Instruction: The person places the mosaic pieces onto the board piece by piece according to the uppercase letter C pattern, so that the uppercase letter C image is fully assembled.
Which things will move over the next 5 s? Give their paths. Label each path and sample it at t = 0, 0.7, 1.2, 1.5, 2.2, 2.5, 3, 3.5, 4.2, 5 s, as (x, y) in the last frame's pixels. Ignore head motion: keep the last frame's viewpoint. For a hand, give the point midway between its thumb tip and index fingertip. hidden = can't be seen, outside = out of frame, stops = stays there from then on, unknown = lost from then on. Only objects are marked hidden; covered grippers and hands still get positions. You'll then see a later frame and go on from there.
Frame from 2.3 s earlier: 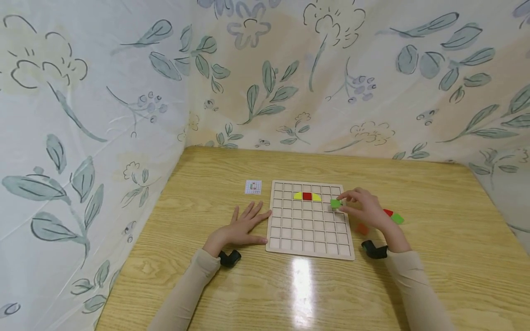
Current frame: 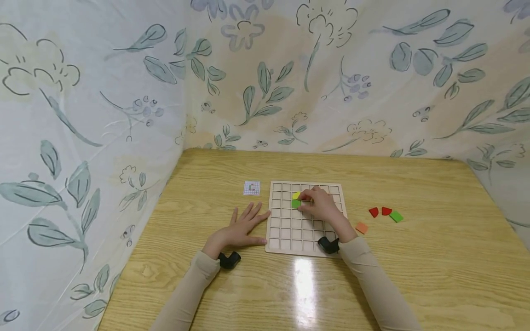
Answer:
right hand: (300, 205) (300, 205) (300, 204) (300, 204) (307, 205) (311, 205) (324, 206) (342, 205) (370, 211) (395, 215)

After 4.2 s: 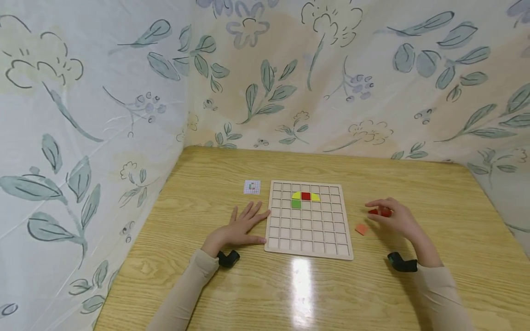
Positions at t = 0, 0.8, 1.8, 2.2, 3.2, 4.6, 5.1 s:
green square tile: (397, 217) (396, 218) (398, 215) (396, 212) (369, 204) (320, 205) (306, 205)
right hand: (371, 211) (396, 217) (402, 217) (401, 214) (375, 207) (323, 207) (310, 208)

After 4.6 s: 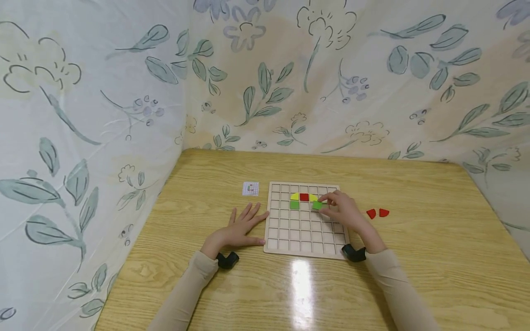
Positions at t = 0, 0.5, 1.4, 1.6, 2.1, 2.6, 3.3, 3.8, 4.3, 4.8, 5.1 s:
green square tile: (318, 206) (304, 206) (297, 210) stops
right hand: (321, 207) (309, 209) (300, 212) (299, 213) (298, 214) (298, 214) (306, 215) (325, 211) (345, 209) (362, 209) (371, 210)

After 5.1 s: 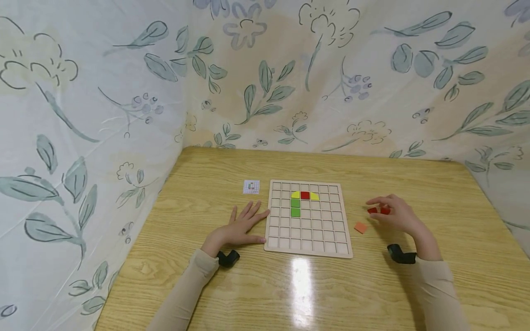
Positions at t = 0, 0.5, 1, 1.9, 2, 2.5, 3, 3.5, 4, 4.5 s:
red quarter-circle tile: (373, 211) (372, 212) (371, 213) (368, 215) (368, 215) (367, 214) (365, 209) (354, 209) (341, 211) (325, 212)
right hand: (371, 210) (376, 213) (375, 214) (371, 215) (371, 215) (370, 215) (367, 210) (357, 211) (343, 214) (326, 214)

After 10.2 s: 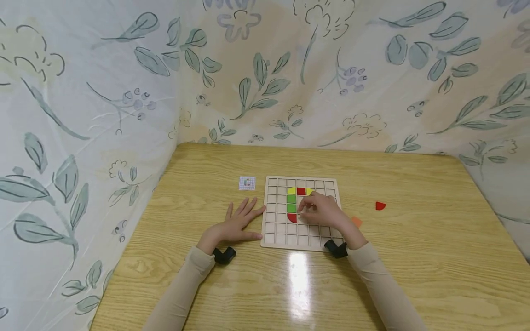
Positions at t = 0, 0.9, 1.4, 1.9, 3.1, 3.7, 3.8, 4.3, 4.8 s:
orange square tile: (357, 222) hidden hidden (356, 222) (358, 222) (353, 219) (351, 217) (340, 212) (323, 212)
right hand: (302, 214) (331, 214) (348, 219) (358, 224) (364, 225) (358, 221) (357, 220) (346, 215) (327, 214)

